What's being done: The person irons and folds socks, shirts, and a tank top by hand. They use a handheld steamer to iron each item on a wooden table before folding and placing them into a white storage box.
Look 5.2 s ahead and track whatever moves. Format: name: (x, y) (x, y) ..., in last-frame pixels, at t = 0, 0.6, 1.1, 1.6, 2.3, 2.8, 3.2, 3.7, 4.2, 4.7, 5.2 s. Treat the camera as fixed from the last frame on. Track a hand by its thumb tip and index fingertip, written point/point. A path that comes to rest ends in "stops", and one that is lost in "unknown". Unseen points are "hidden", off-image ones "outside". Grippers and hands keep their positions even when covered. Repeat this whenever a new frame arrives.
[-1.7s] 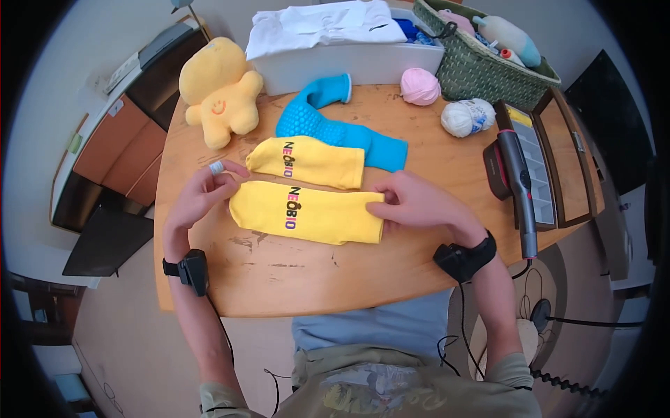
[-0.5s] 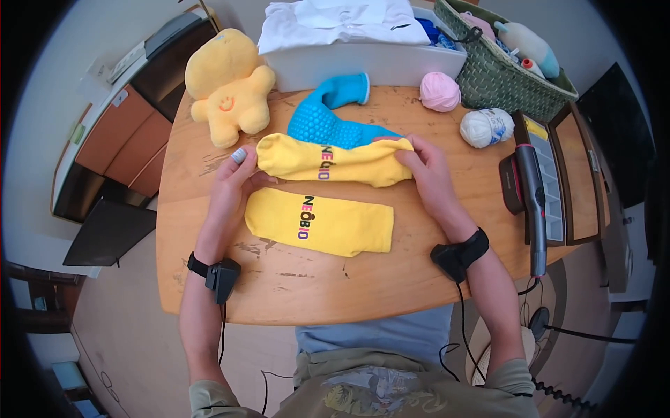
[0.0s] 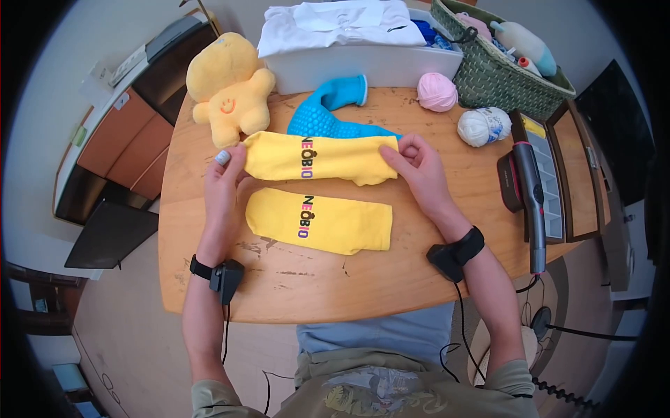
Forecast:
yellow NEOBIO sock: (319, 159) (322, 169) (315, 172) (313, 201) (316, 218) (320, 220) (318, 228) (375, 245) (377, 247) stops
yellow NEOBIO sock: (319, 220) (319, 220) (319, 220) (319, 220) (319, 220) (319, 220) (314, 243) (382, 254) (385, 249) (385, 256) (392, 255)
left hand: (239, 145)/(247, 148) (258, 157)/(259, 152) (253, 156)/(253, 153) (243, 174)/(244, 168) (250, 196)/(247, 200) (267, 208)/(252, 196) (262, 195)/(253, 196) (352, 179)/(342, 168) (378, 325)/(380, 298) (373, 322)/(383, 309) (372, 305)/(373, 299)
right hand: (384, 154)/(387, 149) (370, 163)/(369, 146) (366, 174)/(370, 162) (372, 193)/(375, 181) (373, 221)/(379, 203) (377, 228)/(392, 207) (379, 243)/(380, 224) (394, 323)/(389, 299) (400, 316)/(391, 297) (399, 323)/(400, 303) (397, 298)/(401, 284)

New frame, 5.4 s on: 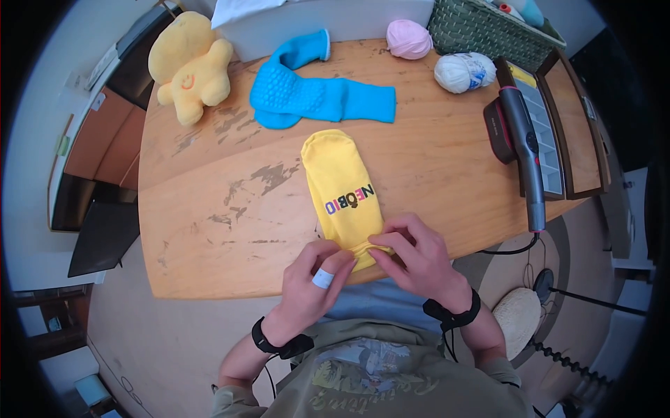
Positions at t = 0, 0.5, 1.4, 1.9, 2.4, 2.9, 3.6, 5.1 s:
yellow NEOBIO sock: (348, 204) (349, 203) (352, 217) (351, 218) (350, 211) (350, 204) (348, 217) (350, 217)
yellow NEOBIO sock: (341, 207) (344, 207) (347, 220) (348, 220) (346, 213) (348, 206) (348, 216) (360, 217)
left hand: (349, 262)/(347, 256) (355, 268)/(354, 253) (352, 281)/(346, 270) (348, 263)/(343, 246) (350, 258)/(346, 243) (349, 248)/(342, 221) (335, 234)/(331, 222) (333, 233)/(334, 193)
right hand: (373, 251)/(378, 241) (388, 265)/(382, 245) (383, 275)/(382, 259) (373, 247)/(382, 240) (374, 262)/(377, 236) (368, 240)/(375, 222) (370, 250)/(367, 221) (361, 230)/(350, 198)

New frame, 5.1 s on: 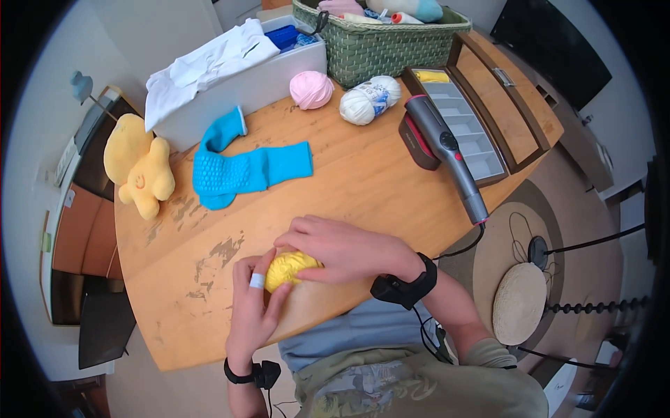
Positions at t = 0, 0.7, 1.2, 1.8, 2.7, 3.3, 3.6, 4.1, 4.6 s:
yellow NEOBIO sock: (290, 270) (425, 120) (436, 86) stops
yellow NEOBIO sock: (290, 270) (424, 120) (436, 85) (434, 88) (437, 89) hidden hidden hidden hidden
blue grip sock: (252, 170) (252, 170) (252, 170) (252, 170) (252, 170) (252, 170) (252, 170) (259, 168) (294, 136)
blue grip sock: (215, 139) (215, 139) (215, 139) (215, 139) (215, 139) (215, 139) (215, 139) (215, 139) (225, 173)
left hand: (283, 285)/(273, 253) (302, 301)/(287, 270) (312, 294)/(297, 254) (314, 291)/(302, 252) (312, 290)/(312, 268) (311, 295)/(316, 274) (303, 310)/(306, 276) (232, 211)/(215, 190) (194, 197)/(197, 194)
right hand: (302, 278)/(286, 254) (457, 127)/(442, 94) (458, 87)/(446, 76) (449, 92)/(437, 86) (459, 103)/(448, 95) (358, 144)/(342, 122) (279, 162)/(278, 141) (286, 160)/(292, 150) (327, 110)/(331, 104)

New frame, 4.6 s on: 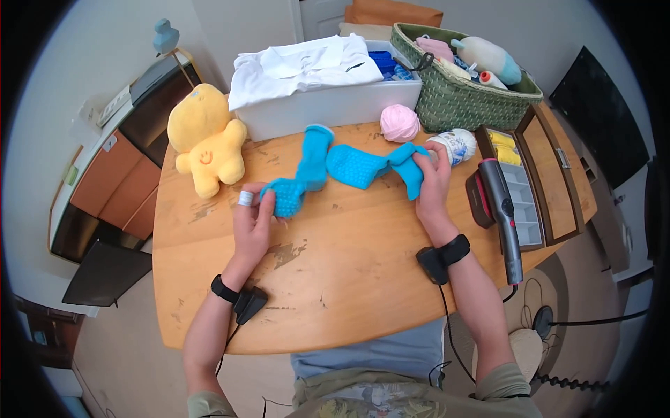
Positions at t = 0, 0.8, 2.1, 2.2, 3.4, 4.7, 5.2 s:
blue grip sock: (379, 165) (372, 171) (350, 227) (339, 239) (336, 222) stops
blue grip sock: (303, 179) (262, 200) stops
gray and pink handheld steamer: (499, 207) (499, 207) (499, 207) (499, 207) (499, 207) (384, 234) (324, 248)
left hand: (271, 195)/(274, 192) (200, 179)/(209, 172) (327, 238)/(323, 233) (321, 235)/(316, 226) (339, 262)/(349, 231) (304, 269)/(300, 265) (299, 270)/(295, 269)
right hand: (418, 152)/(420, 146) (396, 172)/(394, 160) (398, 171)/(379, 142) (376, 188)/(345, 174) (433, 230)/(432, 208) (400, 267)/(398, 214) (332, 262)/(332, 224)

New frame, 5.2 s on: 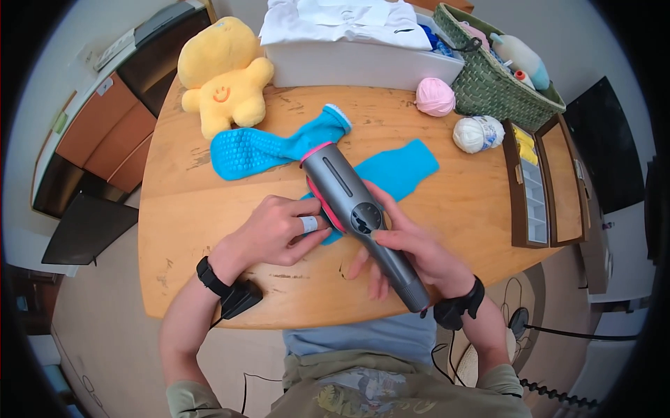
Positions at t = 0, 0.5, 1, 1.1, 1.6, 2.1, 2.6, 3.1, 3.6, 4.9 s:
gray and pink handheld steamer: (356, 211) (366, 201) (423, 168) (435, 162) (465, 159) (459, 175) (357, 217) (397, 196) (435, 173) (482, 164)
left hand: (323, 235)/(318, 233) (325, 235)/(327, 229) (325, 233)/(332, 227) (325, 233)/(331, 227) (324, 232)/(329, 228) (325, 236)/(328, 231) (325, 247)/(319, 240) (327, 243)/(328, 234) (327, 241)/(329, 234) (318, 222)/(321, 217)
right hand: (377, 227)/(367, 186) (386, 224)/(375, 183) (441, 181)/(429, 154) (453, 173)/(440, 149) (481, 168)/(467, 149) (472, 187)/(464, 157) (374, 241)/(369, 195) (415, 216)/(405, 179) (453, 186)/(439, 158) (496, 173)/(485, 164)

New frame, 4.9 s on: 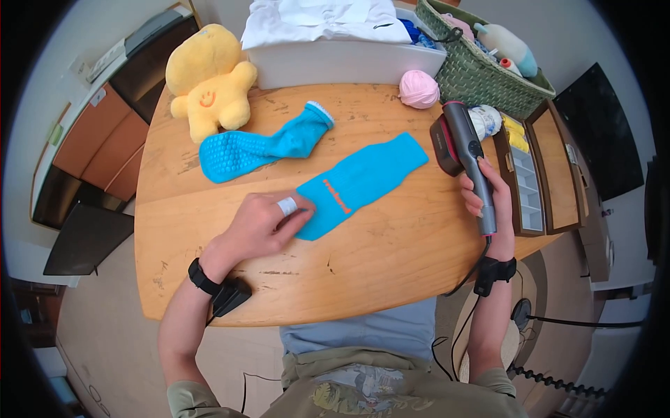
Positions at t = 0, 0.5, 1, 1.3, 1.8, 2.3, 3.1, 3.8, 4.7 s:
blue grip sock: (267, 147) (270, 158) (316, 209) (321, 216) (336, 208) (338, 232) (335, 217) (347, 246) (341, 230)
left hand: (303, 217)/(307, 212) (256, 169)/(258, 147) (288, 211)/(302, 191) (296, 203)/(319, 185) (293, 189)/(313, 183) (308, 220)/(327, 210) (304, 193)/(323, 193) (329, 229)/(335, 240) (313, 208)/(322, 218)
right hand: (483, 161)/(472, 152) (498, 172)/(494, 159) (416, 202)/(423, 167) (368, 222)/(365, 191) (417, 218)/(405, 193) (408, 221)/(413, 187) (407, 219)/(419, 181) (432, 220)/(424, 221) (409, 247)/(411, 222)

